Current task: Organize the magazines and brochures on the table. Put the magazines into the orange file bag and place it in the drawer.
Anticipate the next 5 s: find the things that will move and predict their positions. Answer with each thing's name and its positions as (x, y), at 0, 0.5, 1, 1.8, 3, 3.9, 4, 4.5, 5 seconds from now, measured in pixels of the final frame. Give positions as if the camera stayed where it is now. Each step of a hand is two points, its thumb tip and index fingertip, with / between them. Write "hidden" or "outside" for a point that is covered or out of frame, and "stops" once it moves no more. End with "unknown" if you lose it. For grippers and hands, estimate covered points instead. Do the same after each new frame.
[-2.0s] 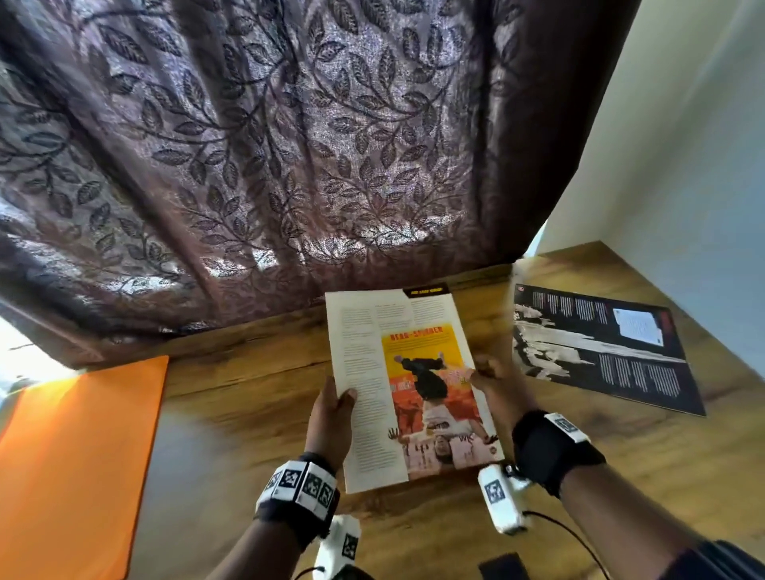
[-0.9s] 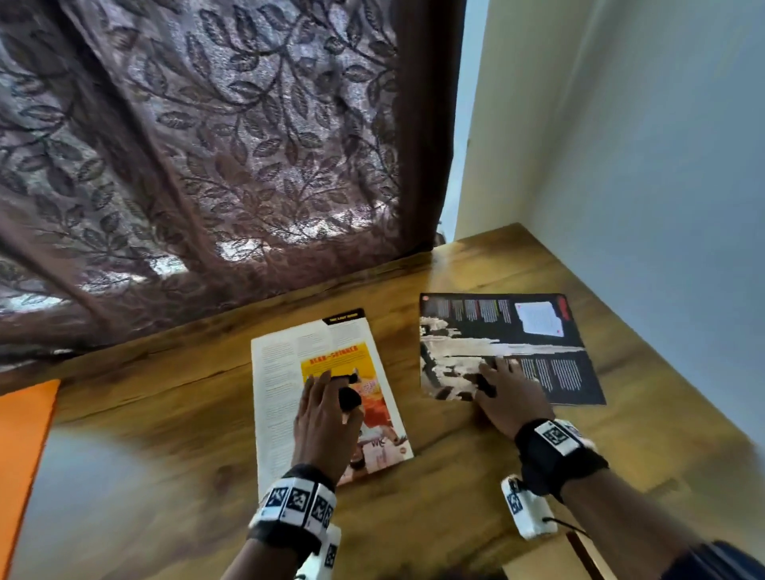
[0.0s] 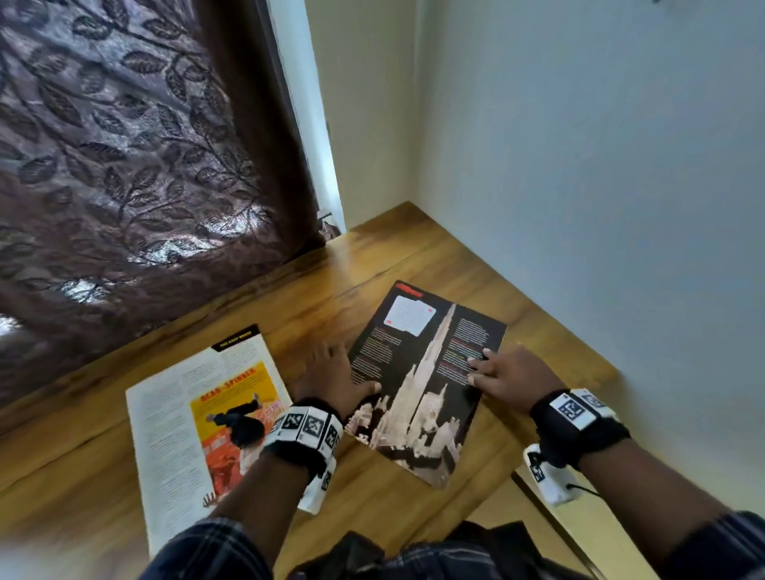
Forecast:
black magazine with tower picture: (421, 377) (415, 359) (404, 352) (230, 444) (232, 351) (353, 331) (386, 325) (437, 312) (421, 293)
left hand: (378, 383)/(342, 348) (357, 349)/(346, 343) (344, 357)/(340, 344) (146, 510)/(136, 449) (105, 415)/(93, 385) (311, 365)/(308, 344) (348, 353)/(348, 338) (422, 334)/(412, 331) (364, 377)/(341, 366)
right hand: (470, 375)/(468, 368) (463, 354)/(455, 349) (463, 328)/(461, 302) (270, 401)/(274, 403) (260, 340)/(251, 317) (430, 336)/(425, 336) (465, 328)/(460, 326) (511, 306)/(511, 292) (421, 349)/(417, 332)

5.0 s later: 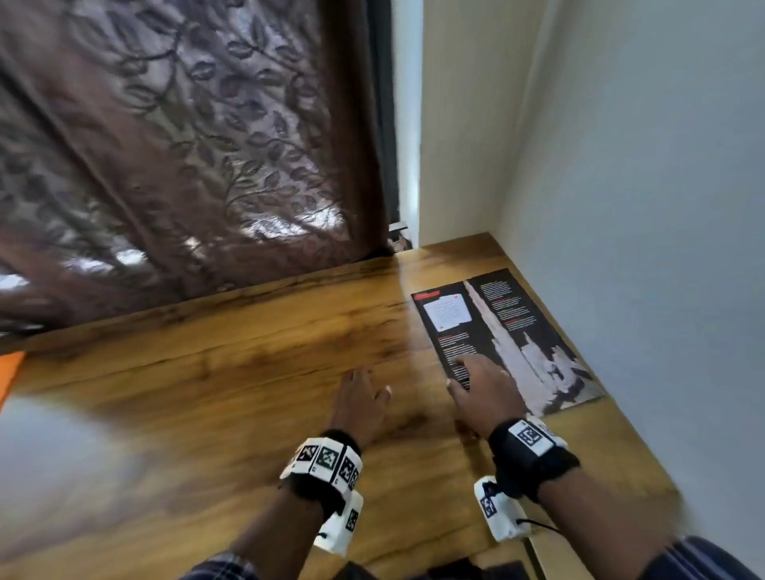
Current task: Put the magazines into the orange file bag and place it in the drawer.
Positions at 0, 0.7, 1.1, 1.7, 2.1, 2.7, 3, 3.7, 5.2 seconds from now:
orange mesh file bag: (8, 371) (8, 371) (8, 371) (8, 371) outside outside outside (22, 438) (297, 397)
left hand: (387, 388)/(371, 370) (125, 465)/(105, 444) (5, 506)/outside outside outside outside outside outside/(20, 374) (243, 397)/(252, 389)
right hand: (449, 381)/(452, 363) (144, 449)/(161, 411) (10, 496)/(22, 461) outside (18, 464)/(36, 436) (67, 447)/(72, 429) (95, 445)/(93, 440) (79, 373)/(41, 333) (375, 368)/(371, 359)

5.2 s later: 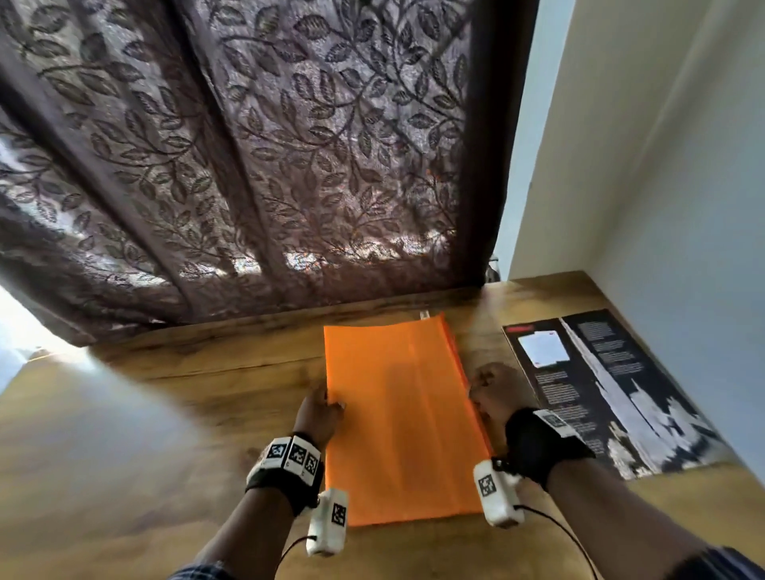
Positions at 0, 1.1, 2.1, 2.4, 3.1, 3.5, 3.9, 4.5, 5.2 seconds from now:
black magazine with tower picture: (607, 389) (607, 389) (607, 389) (607, 389) (607, 389) (614, 389) (621, 385) (613, 380) (570, 312)
orange mesh file bag: (403, 416) (398, 419) (395, 422) (384, 406) stops
left hand: (344, 409)/(350, 403) (347, 437)/(325, 404) (335, 429)/(321, 403) (381, 399)/(359, 380) (525, 357)/(505, 340) (543, 340)/(515, 329) (559, 333)/(528, 332) (552, 371)/(553, 351) (509, 322)/(499, 306)
right hand: (475, 397)/(472, 388) (460, 399)/(463, 398) (443, 396)/(434, 390) (477, 396)/(477, 403) (589, 439)/(596, 391) (589, 433)/(596, 384) (588, 434)/(595, 383) (605, 400)/(614, 372) (608, 332)/(599, 327)

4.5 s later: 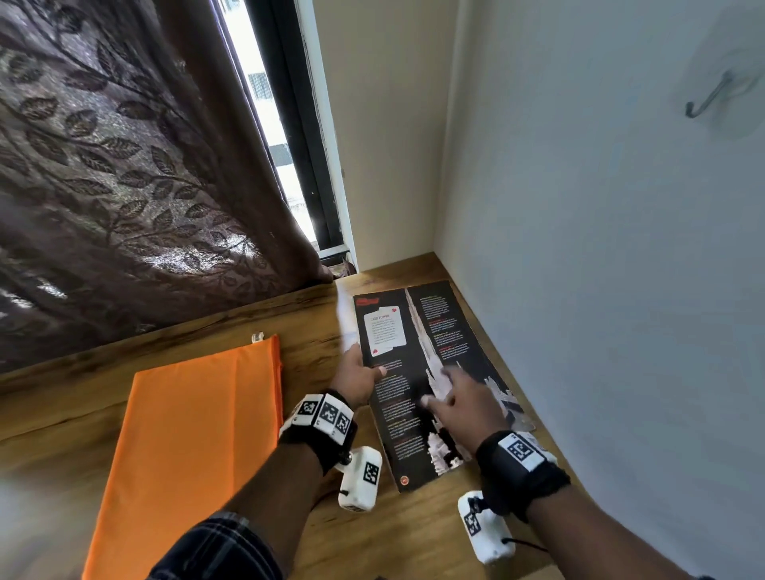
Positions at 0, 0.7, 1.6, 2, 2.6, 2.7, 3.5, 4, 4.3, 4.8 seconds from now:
black magazine with tower picture: (433, 377) (365, 321) (374, 403) (315, 459) (288, 454) (287, 439) (264, 453) (192, 480) (201, 474) (208, 473)
orange mesh file bag: (191, 454) (191, 454) (169, 480) (151, 488) (162, 486) (165, 488) (173, 493) (201, 483) (210, 477) (218, 476)
left hand: (382, 374)/(384, 351) (303, 342)/(303, 321) (232, 455)/(220, 458) (204, 457)/(199, 465) (211, 478)/(218, 473) (216, 491)/(221, 488) (235, 475)/(225, 439) (245, 459)/(238, 419) (252, 458)/(246, 419) (259, 492)/(233, 471)
right hand: (426, 398)/(439, 366) (416, 332)/(406, 328) (421, 405)/(411, 401) (368, 432)/(358, 430) (337, 422)/(330, 432) (335, 416)/(325, 422) (297, 443)/(292, 438) (264, 452)/(259, 457) (281, 462)/(271, 463) (274, 423)/(267, 412)

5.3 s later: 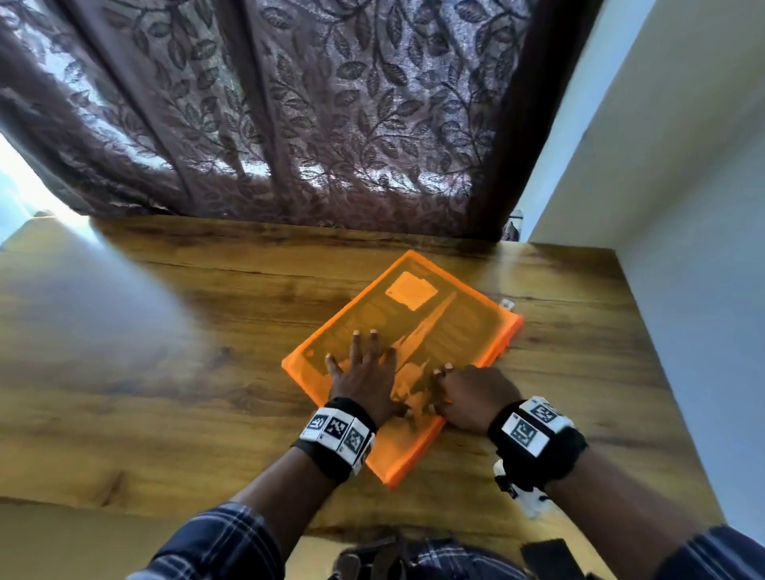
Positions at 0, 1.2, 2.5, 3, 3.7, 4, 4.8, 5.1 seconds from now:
black magazine with tower picture: (406, 349) (526, 417) (520, 407) stops
orange mesh file bag: (404, 356) (520, 410) stops
wooden desk drawer: hidden hidden (469, 534) (451, 542) outside outside stops
left hand: (408, 409)/(391, 347) (456, 501)/(451, 456) (333, 527)/(384, 515) (321, 577)/(376, 576) outside outside outside (450, 508)/(408, 474)
right hand: (434, 403)/(442, 385) (541, 502)/(544, 487) (591, 567)/(537, 547) outside outside outside outside (654, 514)/(662, 506)

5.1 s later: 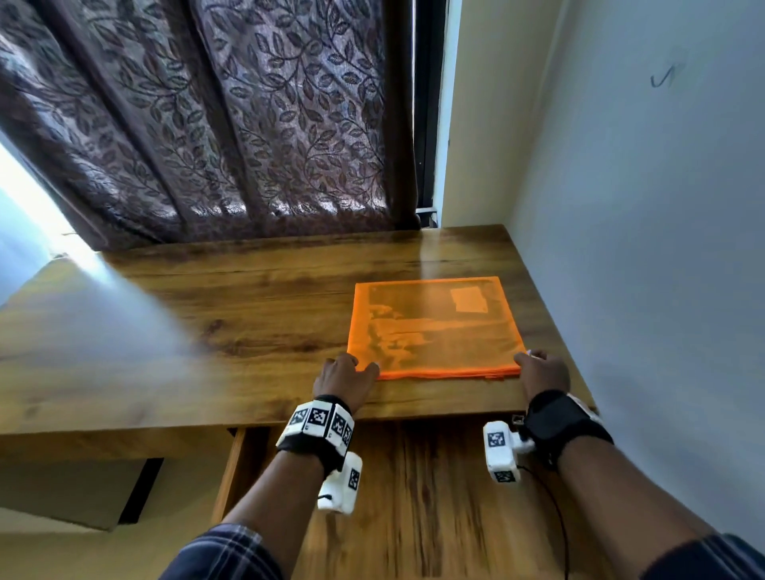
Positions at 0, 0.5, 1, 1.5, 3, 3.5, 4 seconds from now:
black magazine with tower picture: (438, 326) (435, 328) (431, 350) (408, 472) (392, 496) (392, 496) hidden
orange mesh file bag: (434, 328) (432, 331) (429, 353) (413, 463) (406, 481) (406, 460) (406, 460)
wooden desk drawer: (418, 502) (418, 502) (418, 502) (418, 502) (418, 502) (418, 491) (417, 457)
left hand: (377, 363)/(353, 360) (365, 358)/(342, 354) (349, 377)/(348, 379) (301, 535)/(307, 494) (336, 576)/(336, 541) outside/(378, 569) (359, 489)/(377, 430)
right hand: (515, 357)/(525, 357) (503, 345)/(519, 352) (514, 367)/(517, 378) (518, 502)/(520, 509) (483, 549)/(480, 536) outside/(436, 564) (440, 487)/(444, 411)

